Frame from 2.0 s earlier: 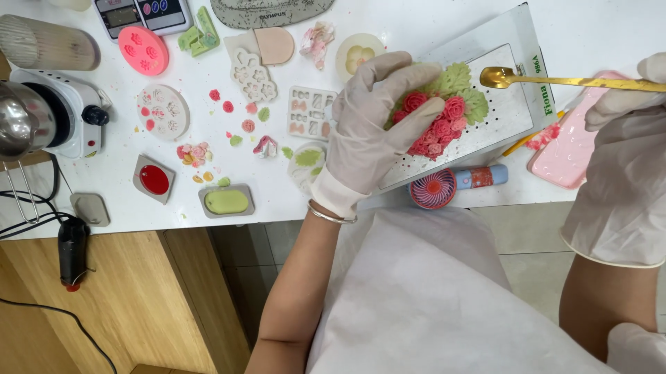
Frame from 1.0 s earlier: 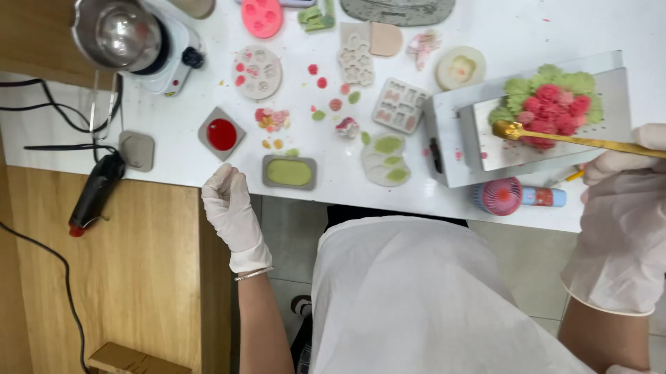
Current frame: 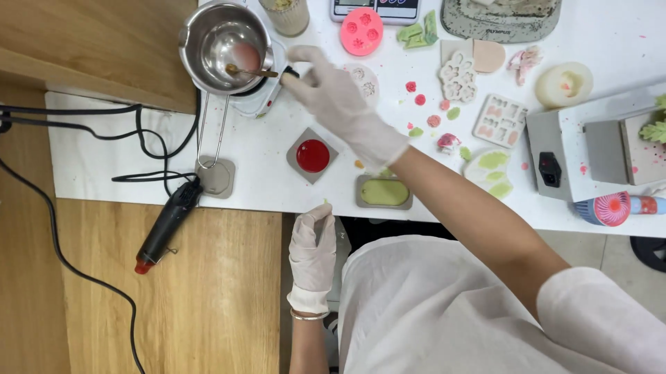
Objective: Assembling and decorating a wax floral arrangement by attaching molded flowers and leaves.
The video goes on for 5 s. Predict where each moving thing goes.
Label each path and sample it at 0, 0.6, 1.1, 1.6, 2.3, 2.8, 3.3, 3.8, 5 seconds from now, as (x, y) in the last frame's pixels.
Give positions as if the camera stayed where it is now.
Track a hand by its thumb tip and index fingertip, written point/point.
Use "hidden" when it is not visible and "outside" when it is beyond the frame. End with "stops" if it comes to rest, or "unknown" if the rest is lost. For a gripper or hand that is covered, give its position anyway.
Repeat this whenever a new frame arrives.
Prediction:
small pink wax rose: (444, 105) (469, 123) (498, 146) (611, 184) outside outside outside outside outside
left hand: (329, 220)/(327, 210) (352, 208)/(351, 197) (477, 163)/(476, 136) (625, 195)/(632, 178) outside outside outside outside outside
right hand: (293, 79)/(298, 61) (452, 104)/(461, 106) (518, 147)/(505, 146) (640, 189)/(625, 183) outside outside outside outside outside

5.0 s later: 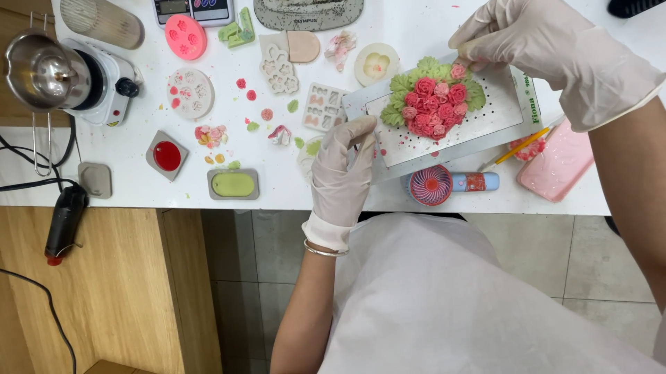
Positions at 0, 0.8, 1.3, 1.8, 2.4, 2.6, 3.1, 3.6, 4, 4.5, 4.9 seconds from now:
gold long-handled spoon: (62, 76) (62, 76) (62, 76) (40, 58) (36, 24) (54, 35) (28, 29) outside outside outside outside
small pink wax rose: (458, 71) (336, 148) (109, 193) (81, 161) (53, 127) (50, 128) (37, 129) (5, 79) (24, 81) (29, 84) (17, 86)
steel melting pot with wire handle: (45, 72) (45, 72) (45, 72) (47, 60) (50, 59) (48, 61) (42, 61) (25, 55) stops
left hand: (371, 137)/(371, 125) (342, 167)/(327, 134) (112, 197)/(104, 191) (55, 138)/(46, 137) (58, 131)/(53, 130) (52, 129)/(49, 128) (47, 132)/(30, 127) (1, 86)/(8, 76) (18, 87)/(23, 76) (20, 87)/(29, 79) (11, 88)/(21, 87)
right hand: (462, 57)/(458, 51) (345, 142)/(345, 119) (134, 56)/(155, 32) (30, 44)/(47, 34) outside/(41, 20) (46, 8)/(61, 31) outside/(46, 15) outside/(29, 23) (26, 6)/(43, 29) (16, 16)/(40, 42) (11, 15)/(33, 43)

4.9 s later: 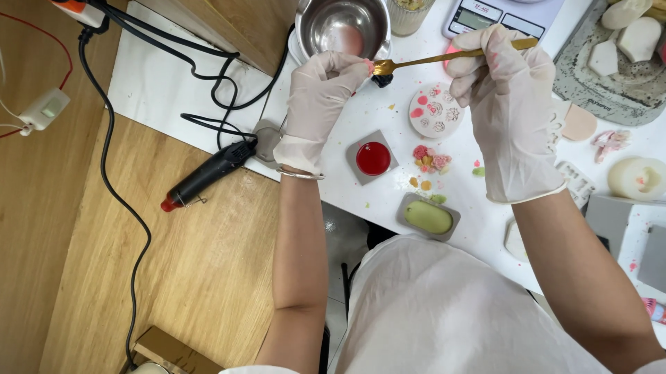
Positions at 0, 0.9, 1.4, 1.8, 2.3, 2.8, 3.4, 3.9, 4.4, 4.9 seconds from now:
gold long-handled spoon: (454, 56) (352, 27) stops
small pink wax rose: (369, 66) (605, 98) outside outside outside outside outside outside outside outside
left hand: (367, 68)/(367, 67) (612, 103)/(604, 92) outside outside outside outside outside outside outside outside
right hand: (503, 30)/(465, 54) (604, 161)/(597, 139) outside outside outside outside outside outside outside outside

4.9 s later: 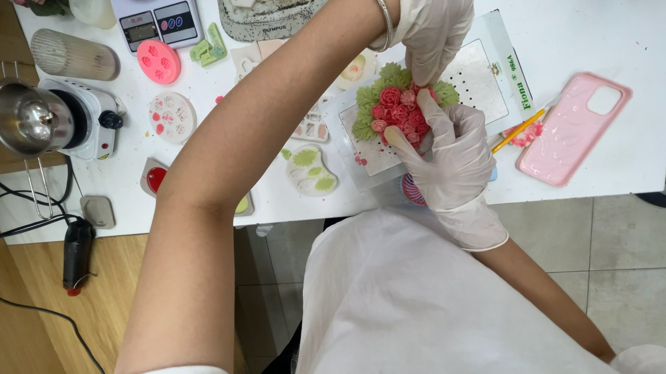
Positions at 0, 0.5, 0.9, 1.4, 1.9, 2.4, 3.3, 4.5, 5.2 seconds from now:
gold long-handled spoon: (58, 117) (58, 117) (58, 117) (58, 117) (23, 125) (55, 96) (97, 88) (558, 21) (543, 33)
steel melting pot with wire handle: (28, 119) (28, 119) (28, 119) (28, 119) (30, 126) (31, 123) (50, 115) outside outside
left hand: (408, 92)/(427, 76) (404, 77)/(416, 58) (179, 141)/(171, 119) (38, 218)/outside (55, 193)/(61, 194) (58, 190)/(61, 192) (67, 186)/(49, 178) (396, 91)/(411, 72) (392, 94)/(412, 73)
right hand: (390, 138)/(423, 92) (427, 130)/(468, 93) (524, 106)/(509, 98) (79, 160)/(80, 107) outside/(9, 114) (8, 84)/(29, 91) (45, 57)/(78, 82) outside/(578, 33) outside/(557, 45)

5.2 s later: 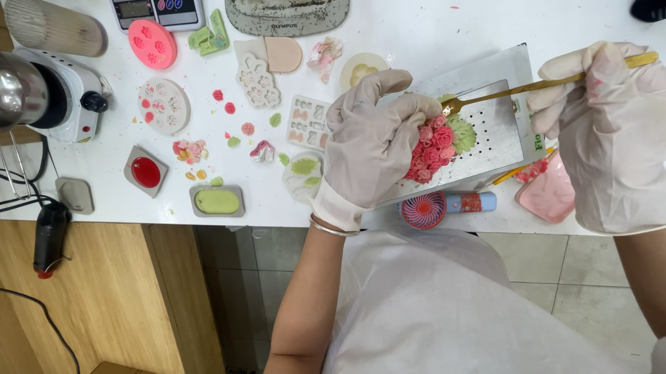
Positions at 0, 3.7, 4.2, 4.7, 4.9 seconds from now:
gold long-handled spoon: (549, 83) hidden hidden (610, 171) (483, 266)
left hand: (414, 126)/(434, 109) (446, 129)/(446, 89) (441, 129)/(440, 83) (297, 172)/(287, 133) (252, 232)/(248, 210)

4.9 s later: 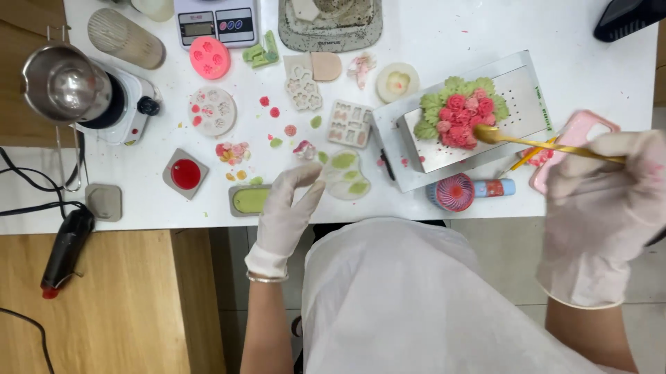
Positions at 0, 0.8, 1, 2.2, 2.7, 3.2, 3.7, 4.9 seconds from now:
gold long-handled spoon: (567, 149) (75, 94) hidden hidden hidden hidden hidden hidden
small pink wax rose: (480, 95) (480, 95) (480, 95) (480, 95) (480, 95) (467, 84) (461, 87) (459, 80)
yellow sculpting tool: (532, 154) hidden hidden (522, 146) (572, 192) (504, 188) (474, 184) (458, 179)
left hand: (322, 186)/(316, 167) (156, 272)/(154, 264) (156, 287)/(156, 277) (451, 154)/(426, 77) (456, 143)/(434, 71) (457, 140)/(431, 74) (445, 140)/(433, 76) (444, 126)/(440, 67)
right hand: (638, 150)/(587, 169) (88, 92)/(89, 95) (81, 102)/(84, 104) (510, 145)/(509, 159) (532, 164)/(534, 164) (475, 153)/(484, 150) (451, 146)/(454, 144) (446, 139)/(447, 132)

